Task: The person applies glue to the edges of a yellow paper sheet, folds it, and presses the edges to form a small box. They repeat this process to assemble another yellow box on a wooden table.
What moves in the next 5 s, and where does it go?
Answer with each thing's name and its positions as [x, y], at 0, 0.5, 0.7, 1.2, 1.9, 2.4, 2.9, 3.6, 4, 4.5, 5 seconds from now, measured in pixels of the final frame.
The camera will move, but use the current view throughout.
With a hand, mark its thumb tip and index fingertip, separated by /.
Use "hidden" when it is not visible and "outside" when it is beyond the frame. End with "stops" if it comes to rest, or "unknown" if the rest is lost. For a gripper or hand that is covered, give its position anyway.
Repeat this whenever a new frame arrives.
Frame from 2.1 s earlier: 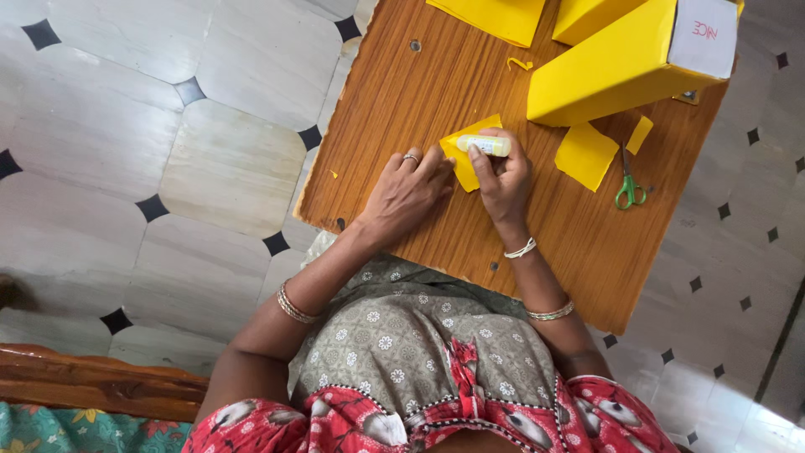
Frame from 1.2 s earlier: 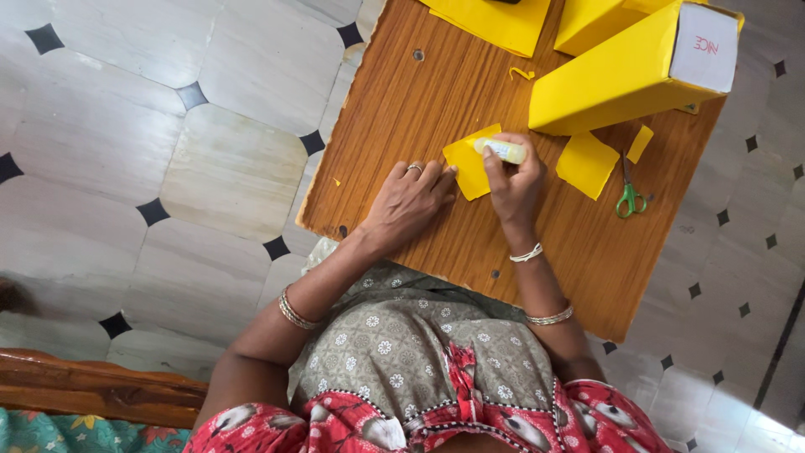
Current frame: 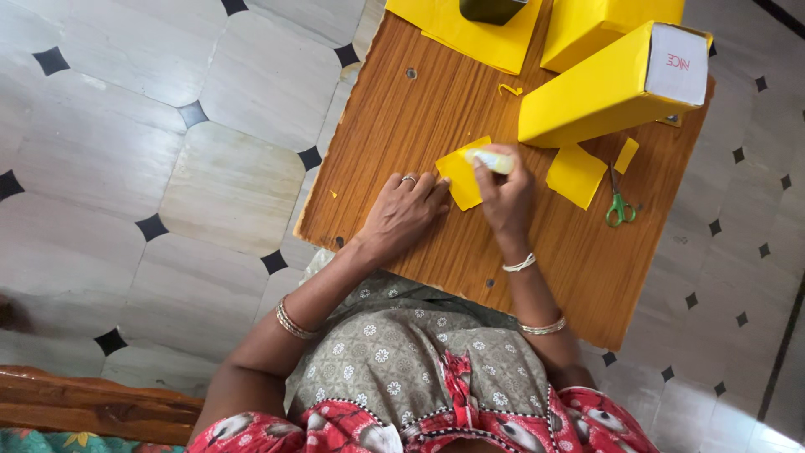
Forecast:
small white glue bottle with yellow nozzle: [489, 161] [479, 164] [470, 168] [478, 159] [486, 153] [482, 153] [470, 155] [472, 154] [481, 161] stops
left hand: [444, 210]/[444, 180] [445, 209]/[442, 182] [444, 210]/[442, 186] [434, 186]/[430, 175] [431, 155]/[421, 131] [430, 150]/[423, 134] stops
right hand: [478, 161]/[488, 153] [466, 163]/[474, 158] [459, 167]/[467, 160] [468, 162]/[474, 155] [472, 157]/[480, 147] [471, 157]/[474, 148] [458, 161]/[464, 149] [462, 161]/[469, 153] [467, 164]/[471, 156] [470, 169]/[475, 162] [474, 173]/[476, 165]

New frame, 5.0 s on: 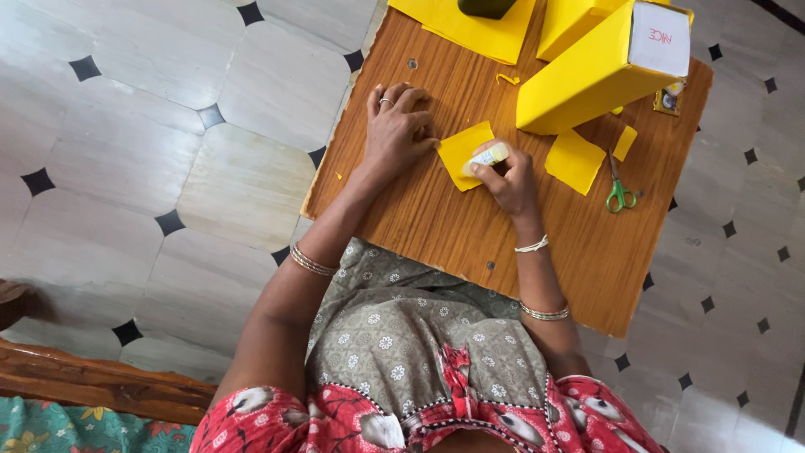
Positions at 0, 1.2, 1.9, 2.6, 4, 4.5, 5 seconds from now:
small white glue bottle with yellow nozzle: [487, 159] [521, 165] [510, 185] [511, 182] [521, 178] [519, 185] [524, 178]
left hand: [434, 146]/[427, 135] [434, 147]/[426, 135] [452, 192]/[448, 180] [450, 197]/[447, 184] [447, 200]/[445, 188] stops
right hand: [477, 166]/[479, 159] [511, 167]/[512, 161] [498, 187]/[502, 181] [498, 179]/[506, 177] [507, 175]/[514, 173] [509, 184]/[511, 179] [513, 174]/[519, 172]

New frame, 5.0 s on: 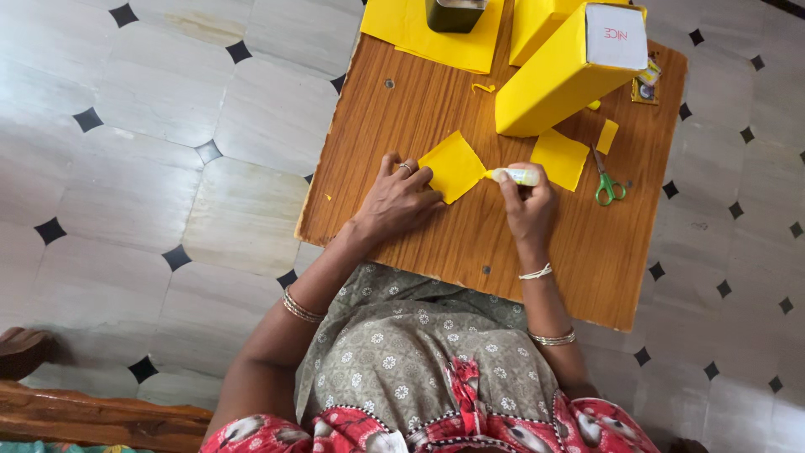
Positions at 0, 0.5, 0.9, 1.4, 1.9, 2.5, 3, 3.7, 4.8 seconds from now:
small white glue bottle with yellow nozzle: [516, 176] [510, 179] [513, 181] [510, 176] [505, 177] [494, 182] [498, 185] [492, 170] [493, 161]
left hand: [442, 209]/[434, 199] [444, 209]/[430, 197] [455, 204]/[450, 178] [458, 190]/[450, 177] [448, 183]/[449, 169] [446, 187]/[450, 181] stops
right hand: [503, 174]/[510, 171] [500, 180]/[507, 175] [505, 182]/[508, 176] [499, 180]/[501, 167] [497, 183]/[500, 171] [484, 184]/[490, 176] [485, 188]/[489, 182] [482, 174]/[488, 165] [481, 161]/[486, 157]

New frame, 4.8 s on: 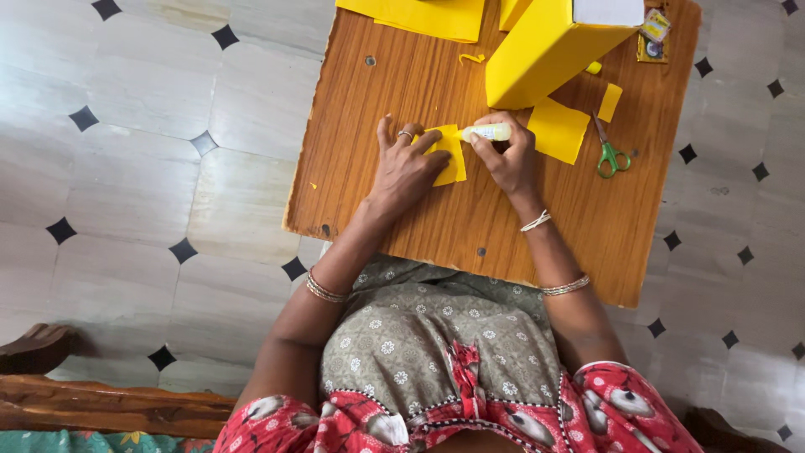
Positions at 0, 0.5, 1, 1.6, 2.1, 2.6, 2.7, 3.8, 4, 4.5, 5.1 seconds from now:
small white glue bottle with yellow nozzle: [485, 132] [485, 129] [476, 133] [481, 128] [465, 131] [460, 125] [471, 124] [567, 161] [561, 166] [569, 167] [602, 155]
left hand: [440, 163]/[445, 159] [440, 169]/[446, 157] [444, 180]/[447, 155] [442, 176]/[444, 159] [442, 175]/[445, 158] [445, 175]/[449, 156] [446, 176]/[450, 157] [433, 173]/[440, 164] stops
right hand: [473, 133]/[478, 128] [472, 131]/[478, 123] [465, 136]/[471, 128] [467, 128]/[475, 122] [455, 135]/[464, 127] [447, 129]/[456, 119] [457, 123]/[464, 116] [556, 172]/[565, 148] [555, 179]/[561, 153] [564, 180]/[574, 153] [613, 165]/[610, 134]

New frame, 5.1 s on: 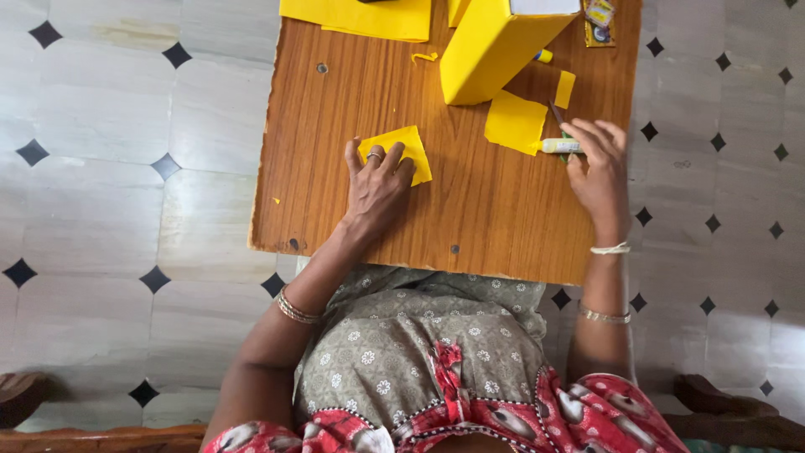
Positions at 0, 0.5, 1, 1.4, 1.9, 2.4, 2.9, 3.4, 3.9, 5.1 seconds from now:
small yellow paper square: [396, 156] [396, 159] [386, 163] [387, 165] [388, 164] [390, 161] [385, 163] [378, 167] [383, 178] [387, 176]
left hand: [401, 178]/[405, 171] [404, 183]/[406, 171] [397, 176]/[395, 164] [397, 174]/[388, 155] [398, 173]/[389, 151] [397, 173]/[387, 151] [397, 170]/[380, 157] [402, 159]/[390, 147] [393, 161]/[392, 145] [383, 166]/[382, 169]
right hand: [571, 155]/[565, 125] [437, 151]/[424, 136] [438, 181]/[426, 164] [422, 147]/[399, 133] [414, 140]/[391, 126] [439, 162]/[408, 152] [443, 180]/[425, 162] [423, 152]/[410, 133] [433, 167]/[417, 150] [439, 191]/[406, 174]

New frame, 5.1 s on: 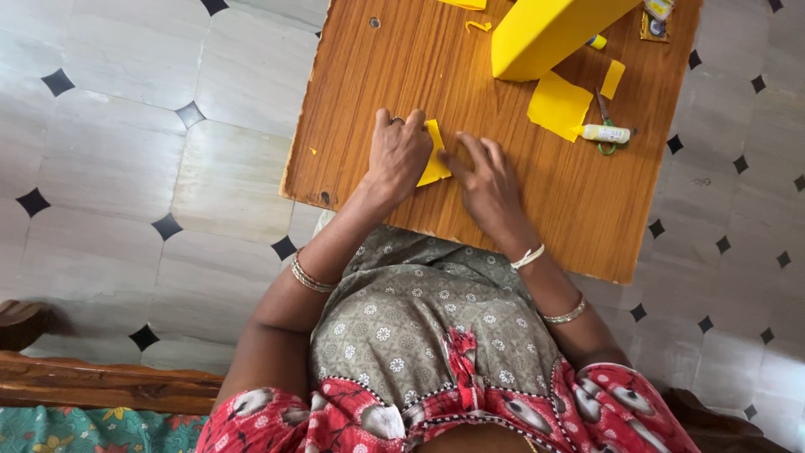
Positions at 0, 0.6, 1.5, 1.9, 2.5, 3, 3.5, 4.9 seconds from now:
small yellow paper square: [420, 155] [426, 165] [431, 156] [432, 155] [434, 152] [437, 150] [438, 130] [436, 108]
left hand: [417, 144]/[415, 147] [396, 139]/[397, 140] [432, 159]/[426, 140] [434, 161]/[426, 135] [438, 158]/[430, 133] [444, 157]/[433, 132] [445, 137]/[433, 107] [442, 115]/[430, 90]
right hand: [471, 176]/[441, 155] [474, 155]/[448, 137] [486, 155]/[461, 132] [476, 173]/[456, 149] [472, 155]/[455, 122] [477, 158]/[458, 123] [485, 155]/[464, 116] [489, 148]/[458, 115]

